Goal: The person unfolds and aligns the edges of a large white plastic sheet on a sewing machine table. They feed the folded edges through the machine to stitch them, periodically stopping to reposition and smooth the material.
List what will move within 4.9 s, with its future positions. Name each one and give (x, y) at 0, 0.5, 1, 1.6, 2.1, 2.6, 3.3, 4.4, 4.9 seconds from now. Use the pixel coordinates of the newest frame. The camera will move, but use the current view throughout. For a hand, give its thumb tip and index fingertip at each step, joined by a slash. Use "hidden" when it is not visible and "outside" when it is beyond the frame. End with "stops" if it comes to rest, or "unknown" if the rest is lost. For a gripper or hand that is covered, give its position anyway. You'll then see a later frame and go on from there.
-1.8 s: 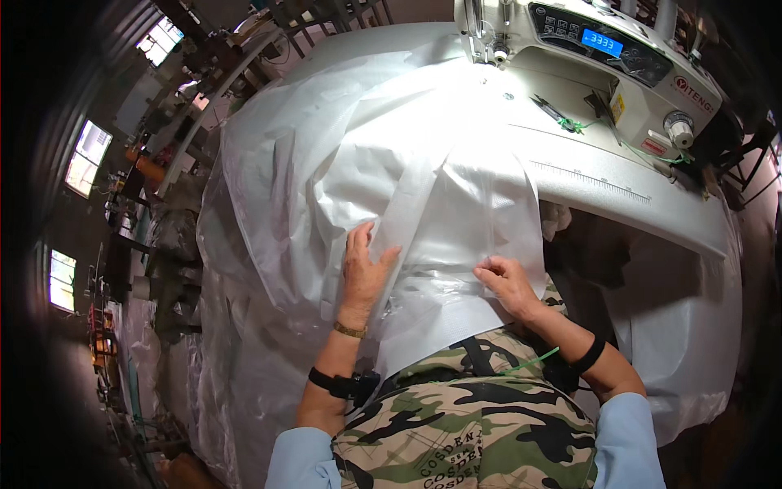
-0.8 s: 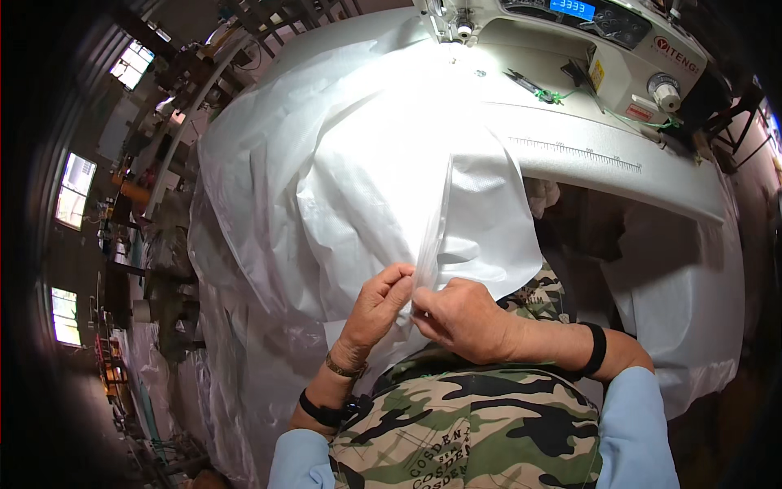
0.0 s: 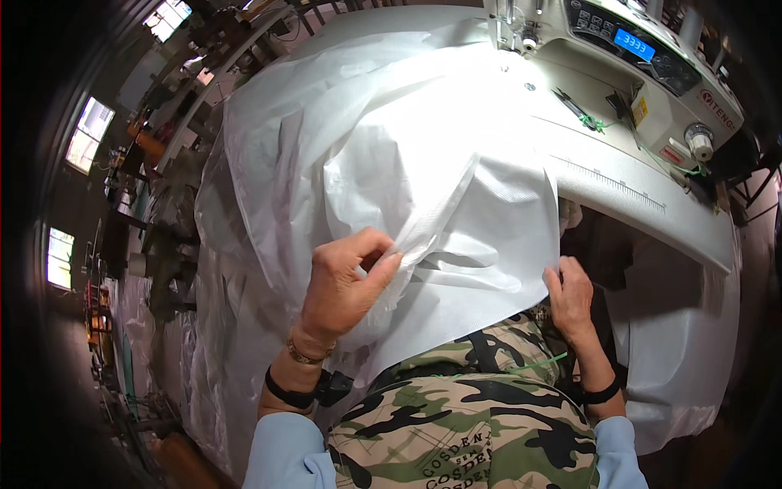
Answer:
large white plastic sheet: (385, 189) (364, 182) (385, 162) (352, 120) (349, 168) (333, 191) (340, 179) (365, 152) (367, 115)
left hand: (396, 256)/(391, 257) (441, 287)/(440, 284) (422, 269)/(424, 272) (363, 252)/(367, 254) (398, 275)/(400, 267) (410, 269)/(406, 235) (395, 254)/(398, 244) (446, 265)/(434, 266) (472, 181)/(460, 180)
right hand: (547, 274)/(554, 270) (441, 313)/(451, 310) (419, 320)/(432, 310) (318, 236)/(305, 220) (443, 206)/(447, 194) (441, 225)/(433, 207) (458, 185)/(467, 168) (478, 140)/(491, 101) (479, 134)/(495, 99)

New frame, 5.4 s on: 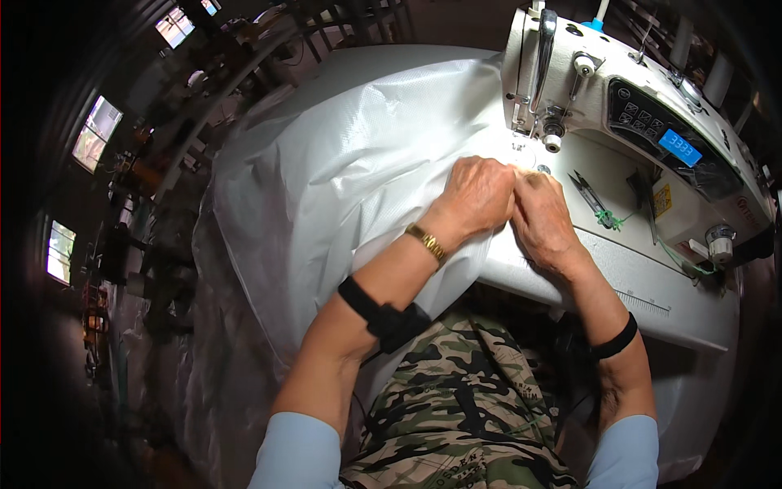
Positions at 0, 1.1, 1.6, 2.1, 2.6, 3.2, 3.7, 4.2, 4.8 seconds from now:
large white plastic sheet: (348, 196) (343, 214) (365, 224) (395, 253) (393, 271) (400, 271) (405, 271) (397, 282) (380, 273)
left hand: (507, 190)/(496, 189) (385, 224)/(385, 195) (380, 221)/(381, 193) (363, 233)/(362, 201) (360, 252)/(348, 216) (439, 354)/(445, 336) (434, 347)/(437, 329) (430, 344)/(428, 350) (444, 357)/(454, 361)
right hand: (513, 201)/(510, 173) (433, 305)/(448, 288) (425, 399)/(436, 387) (500, 372)/(503, 350) (413, 332)/(425, 317) (434, 410)/(455, 405) (417, 406)/(426, 403) (503, 409)/(519, 404) (364, 483)/(390, 465)

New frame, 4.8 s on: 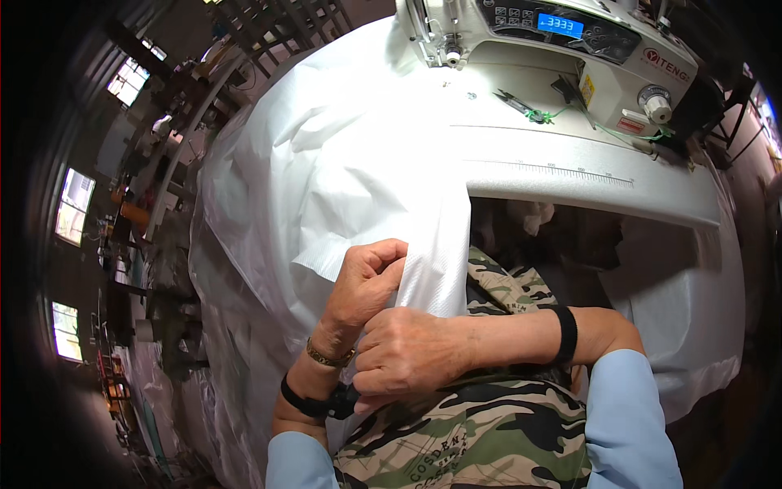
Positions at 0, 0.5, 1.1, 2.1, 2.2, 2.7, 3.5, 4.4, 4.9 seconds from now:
large white plastic sheet: (336, 183) (339, 182) (318, 158) (320, 211) (317, 216) (316, 219) (326, 178) (337, 141) (334, 133)
left hand: (412, 257)/(425, 262) (334, 217)/(335, 226) (383, 256)/(381, 259) (413, 289)/(413, 293) (421, 305)/(417, 297) (403, 293)/(399, 257) (413, 286)/(413, 268) (401, 219)/(410, 202) (428, 149)/(426, 136)
right hand: (364, 408)/(385, 379) (392, 298)/(403, 226) (332, 240)/(327, 230) (428, 272)/(427, 267) (427, 277)/(430, 270) (420, 272)/(424, 263) (430, 208)/(428, 174) (418, 162)/(432, 115) (440, 128)/(438, 122)

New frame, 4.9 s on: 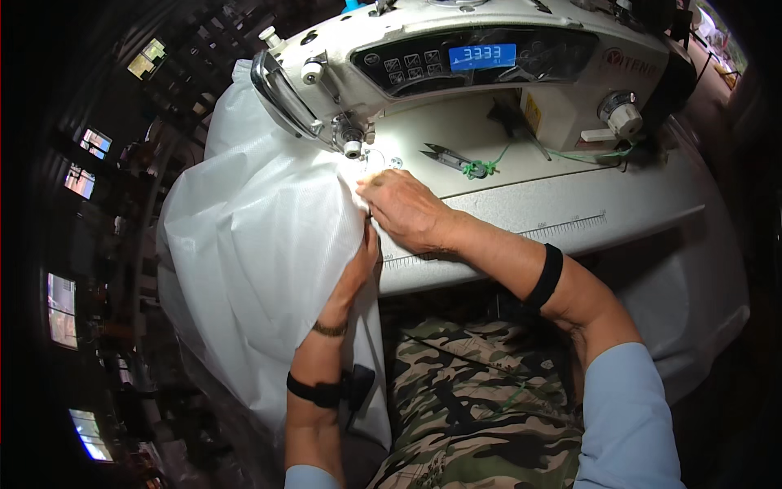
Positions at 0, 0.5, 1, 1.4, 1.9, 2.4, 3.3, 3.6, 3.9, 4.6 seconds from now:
large white plastic sheet: (263, 244) (261, 251) (253, 244) (255, 236) (251, 244) (245, 255) (256, 251) (255, 264) (263, 312) (297, 339)
left hand: (366, 226)/(360, 211) (357, 244)/(354, 213) (359, 244)/(356, 226) (362, 218)/(363, 224) (374, 183)/(373, 179) (343, 202)/(339, 191) (359, 208)/(360, 205) (359, 193)/(355, 195) (391, 263)/(364, 234) (318, 363)/(299, 341)
right hand: (370, 208)/(367, 196) (378, 202)/(370, 198) (378, 224)/(374, 215) (372, 217)/(366, 198) (373, 207)/(360, 186) (363, 165)/(367, 161) (372, 148)/(373, 149) (370, 146)/(372, 150) (396, 185)/(395, 186) (416, 377)/(420, 371)

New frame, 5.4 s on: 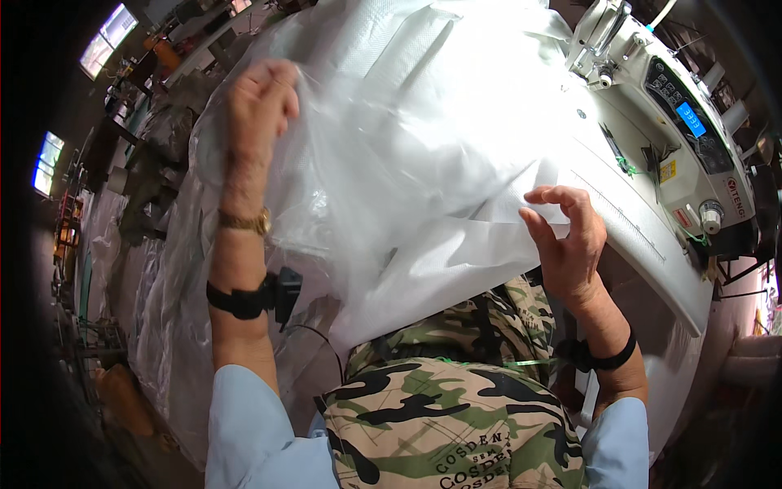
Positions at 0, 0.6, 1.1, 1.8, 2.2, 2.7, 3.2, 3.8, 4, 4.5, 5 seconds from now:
large white plastic sheet: (409, 165) (422, 171) (417, 168) (408, 199) (412, 180) (441, 164) (436, 145) (441, 92) (433, 84) (443, 94) (410, 64)
left hand: (295, 72)/(298, 72) (435, 290)/(444, 274) (470, 245)/(457, 240) (373, 366)/(391, 332) (252, 271)/(248, 259) (327, 336)/(348, 287) (485, 302)/(487, 298) (387, 213)/(386, 200) (387, 201)/(387, 188) (405, 170)/(407, 155) (409, 161)/(415, 143)
right hand: (518, 209)/(541, 192) (530, 322)/(533, 303) (528, 282)/(545, 211) (704, 242)/(708, 226) (653, 258)/(661, 243) (522, 329)/(523, 299) (507, 259)/(487, 247) (432, 109)/(399, 123) (487, 137)/(466, 116) (493, 148)/(485, 123) (459, 148)/(445, 129)

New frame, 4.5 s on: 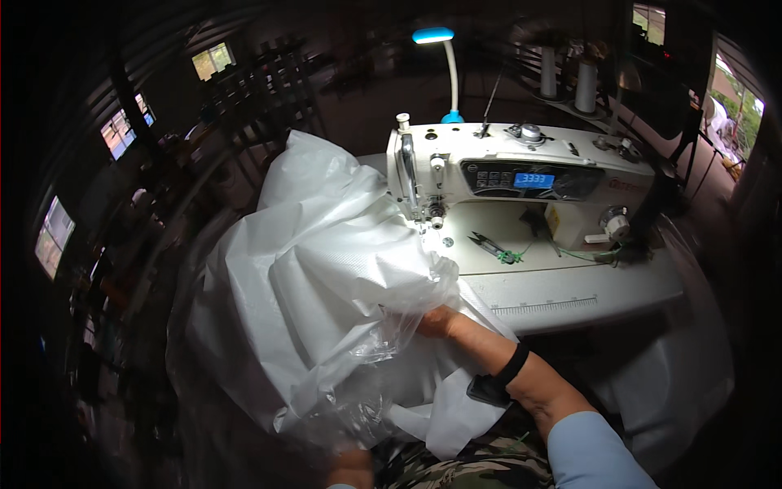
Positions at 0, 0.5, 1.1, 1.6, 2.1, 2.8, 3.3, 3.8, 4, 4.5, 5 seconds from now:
large white plastic sheet: (336, 287) (299, 272) (298, 275) (320, 313) (319, 327) (306, 314) (319, 335) (326, 365) (328, 376) (333, 379) (325, 372)
left hand: (347, 356)/(341, 343) (345, 347)/(342, 330) (332, 365)/(330, 346) (384, 428)/(384, 402) (339, 477)/(341, 475) (340, 366)/(333, 346) (415, 423)/(413, 427) (394, 433)/(397, 433) (396, 442)/(400, 440) (407, 450)/(411, 439) (427, 453)/(426, 445)
right hand: (392, 319)/(374, 304) (372, 324)/(352, 319) (323, 317)/(321, 318) (420, 393)/(414, 378) (420, 428)/(415, 406) (425, 381)/(430, 381) (453, 420)/(443, 415) (459, 411)/(463, 387) (420, 452)/(415, 434) (456, 422)/(469, 394) (427, 482)/(436, 478)

